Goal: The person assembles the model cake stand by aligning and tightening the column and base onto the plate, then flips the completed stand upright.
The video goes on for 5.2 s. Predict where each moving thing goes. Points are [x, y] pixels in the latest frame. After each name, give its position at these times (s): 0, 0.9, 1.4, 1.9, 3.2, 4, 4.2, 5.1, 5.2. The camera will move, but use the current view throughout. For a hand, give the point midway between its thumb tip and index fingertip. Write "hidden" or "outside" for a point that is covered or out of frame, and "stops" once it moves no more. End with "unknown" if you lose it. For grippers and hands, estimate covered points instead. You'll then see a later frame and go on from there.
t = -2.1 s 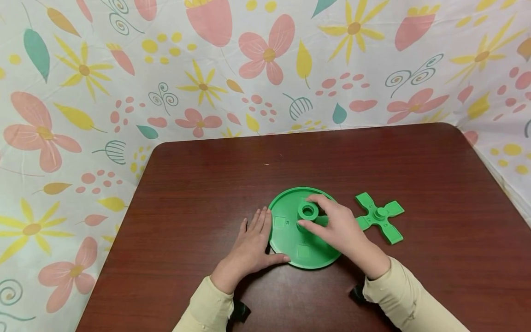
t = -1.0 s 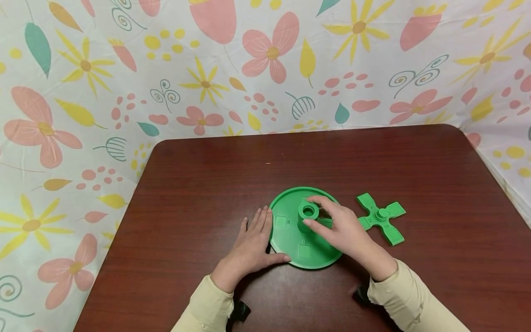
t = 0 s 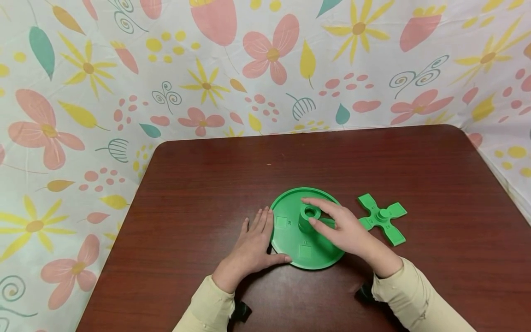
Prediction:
right hand: [314, 211] [315, 210] [314, 213] [314, 214] [315, 214] [314, 212] [315, 213] [330, 214] [346, 214]

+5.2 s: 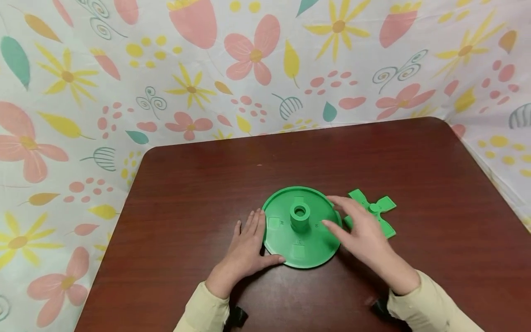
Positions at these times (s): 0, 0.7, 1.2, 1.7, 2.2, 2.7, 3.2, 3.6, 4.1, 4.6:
green cross-shaped base: [373, 210] [373, 210] [377, 204] [369, 195] [323, 204] [302, 197] [297, 202] [298, 209] stops
right hand: [335, 211] [397, 234] [407, 218] [393, 203] [339, 200] [305, 215] [291, 229] [311, 196] [329, 192] [330, 225]

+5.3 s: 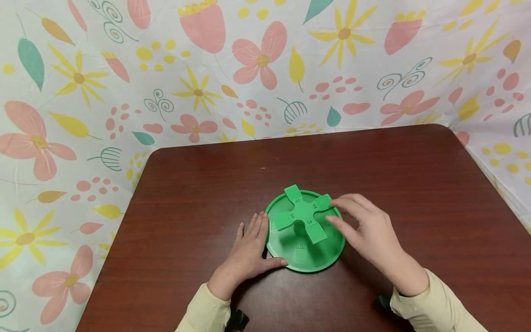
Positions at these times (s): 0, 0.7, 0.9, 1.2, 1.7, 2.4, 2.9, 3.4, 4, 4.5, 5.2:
right hand: [335, 215] [342, 216] [337, 228] [323, 237] [334, 222] [342, 214] [331, 235] [321, 237] [341, 204] [341, 218] [335, 237]

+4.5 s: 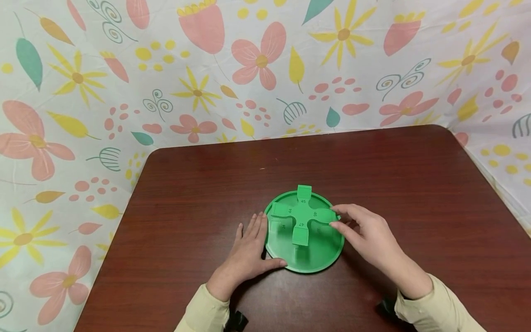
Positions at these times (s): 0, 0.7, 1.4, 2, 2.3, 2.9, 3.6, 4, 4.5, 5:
green cross-shaped base: [303, 213] [302, 212] [302, 212] [302, 211] [303, 211] [302, 212] [303, 212] [302, 211] [301, 210] [305, 196]
right hand: [340, 219] [334, 238] [330, 239] [329, 239] [330, 240] [329, 241] [342, 229] [343, 236] [343, 235] [351, 238]

